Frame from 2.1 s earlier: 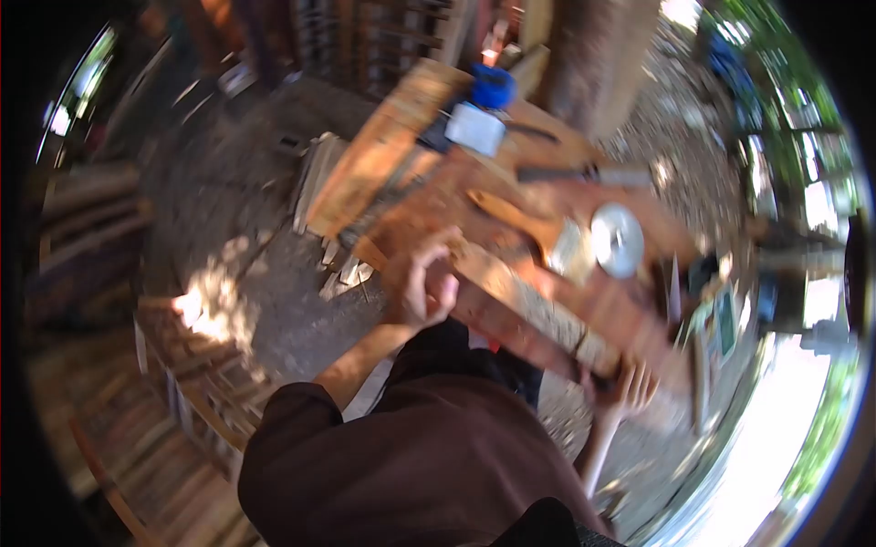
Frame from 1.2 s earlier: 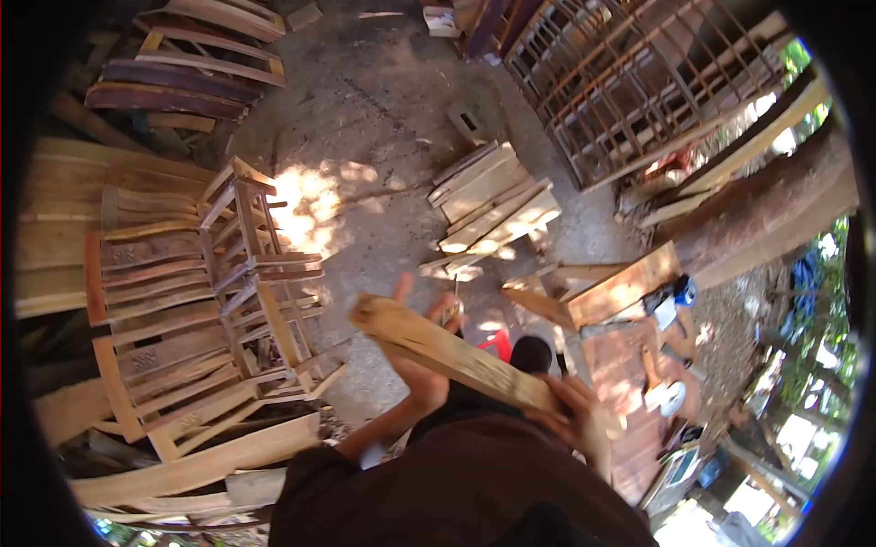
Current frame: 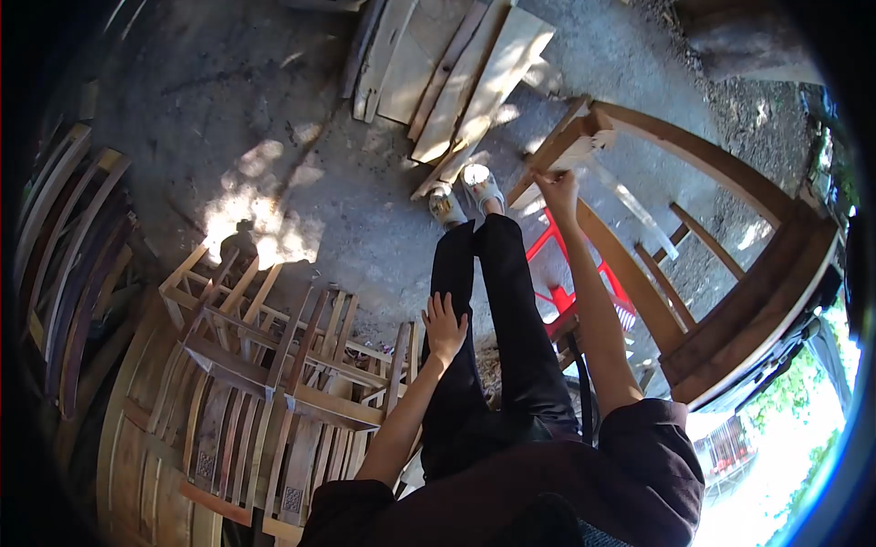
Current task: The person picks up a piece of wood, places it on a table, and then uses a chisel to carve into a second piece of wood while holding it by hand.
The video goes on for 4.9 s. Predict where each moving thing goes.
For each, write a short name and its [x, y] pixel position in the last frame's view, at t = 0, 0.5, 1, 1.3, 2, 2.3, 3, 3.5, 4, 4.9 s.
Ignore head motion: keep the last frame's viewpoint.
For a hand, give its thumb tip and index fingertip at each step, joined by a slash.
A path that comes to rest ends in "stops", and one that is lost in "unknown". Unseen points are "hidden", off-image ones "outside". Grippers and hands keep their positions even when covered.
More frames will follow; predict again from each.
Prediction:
short thick wooden beam: [568, 150] [519, 243] [554, 232] [567, 183] [556, 190] stops
wide pale tapered plank: [501, 75] [501, 75] [501, 75] [501, 75] [501, 75] [485, 85] [340, 185] [303, 218] [297, 194] [309, 178]
pale plank with rough bark edge: [461, 82] [461, 82] [461, 82] [461, 82] [461, 82] [461, 82] [461, 82] [459, 90] [394, 112] [334, 192]
left hand: [464, 315]/[447, 292] [463, 296]/[448, 287] [467, 294]/[452, 284] [456, 291]/[443, 281] [487, 170]/[482, 156] [497, 164]/[486, 151] [371, 173]/[355, 172] [317, 208]/[309, 206] [337, 182]/[327, 180] [354, 177]/[329, 175]
right hand: [530, 173]/[549, 165] [507, 243]/[523, 233] [540, 238]/[553, 243] [533, 211]/[550, 212] [480, 94]/[499, 80] [479, 86]/[515, 90] [414, 163]/[400, 129] [459, 86]/[466, 80] [415, 135]/[411, 121] [406, 120]/[408, 105]

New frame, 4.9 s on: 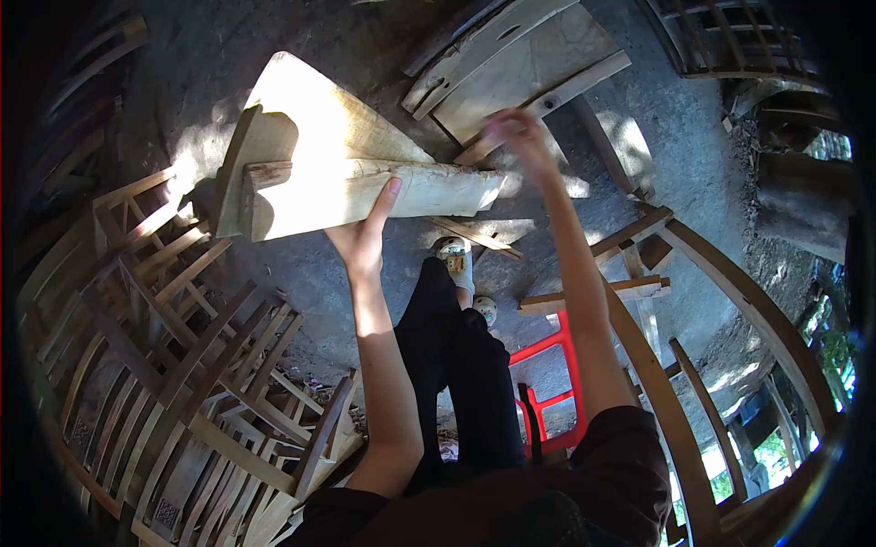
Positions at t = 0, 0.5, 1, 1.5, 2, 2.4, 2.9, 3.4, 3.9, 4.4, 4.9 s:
wide pale tapered plank: [328, 130] [347, 137] [340, 290] hidden hidden hidden hidden hidden hidden hidden hidden
pale plank with rough bark edge: [359, 194] [349, 218] [368, 348] outside hidden hidden hidden hidden hidden hidden hidden
narrow wooden slat with a hole: [547, 104] [537, 111] [678, 306] hidden hidden outside outside outside stops
left hand: [391, 181]/[348, 157] [425, 207]/[397, 181] [341, 352]/[352, 301] outside unknown
right hand: [487, 137]/[494, 120] [523, 115]/[525, 111] [612, 314]/[655, 289] unknown

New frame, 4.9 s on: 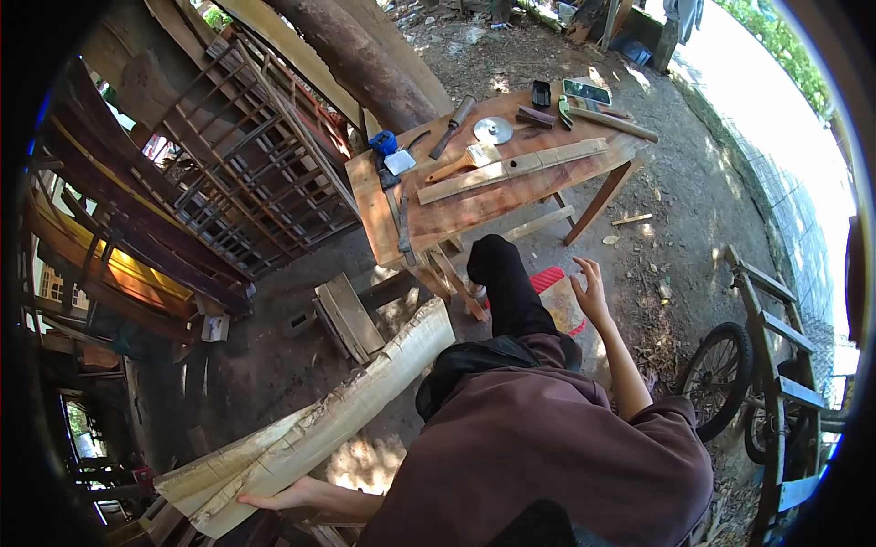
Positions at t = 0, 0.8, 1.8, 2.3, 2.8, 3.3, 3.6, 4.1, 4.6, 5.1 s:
wide pale tapered plank: [260, 451] [300, 325] [370, 201] [428, 202] [434, 192] [447, 191] [460, 192] [463, 195] [458, 175] [458, 175]
pale plank with rough bark edge: [335, 417] [400, 248] [455, 191] [431, 176] [426, 173] [436, 171] [445, 172] [452, 173] [443, 159] [443, 159]
left hand: [237, 498]/[227, 481] [252, 341]/[255, 344] [363, 215]/[323, 223] [331, 208]/[345, 209] [331, 207]/[344, 208] [346, 197]/[356, 207] [361, 189]/[378, 209] [365, 192]/[389, 224] [468, 185]/[458, 185] [469, 182]/[461, 183]
right hand: [572, 277]/[574, 257] [466, 147]/[459, 139] [519, 108]/[516, 118] [511, 108]/[513, 104] [515, 113]/[519, 103] [524, 109]/[535, 102] [524, 113]/[533, 103] [527, 110]/[533, 96] [552, 145]/[551, 130] [548, 164]/[548, 147]

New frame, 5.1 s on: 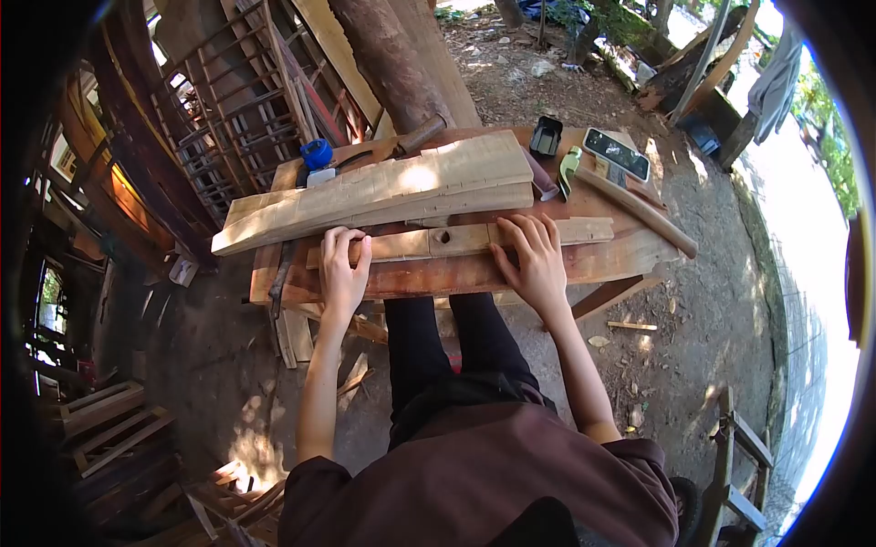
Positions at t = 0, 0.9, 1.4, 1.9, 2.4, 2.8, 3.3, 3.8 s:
narrow wooden slat with a hole: [443, 241] [443, 241] [443, 241] [443, 241] [443, 240] [395, 245] [302, 199] [355, 144]
wooden-handled chisel: [408, 142] [408, 142] [408, 142] [411, 145] [480, 95] [603, 223] [594, 220] [605, 223]
left hand: [367, 240]/[360, 236] [369, 245]/[356, 233] [367, 244]/[355, 235] [365, 243]/[357, 237] [392, 276]/[355, 237] [320, 283]/[281, 252] [100, 185]/[96, 171] [127, 37]/outside
right hand: [495, 248]/[505, 220] [485, 252]/[496, 222] [492, 246]/[495, 215] [434, 142]/[412, 134] [517, 95]/[503, 73] [649, 259]/[645, 220] [622, 225]/[620, 213] [632, 228]/[630, 215]

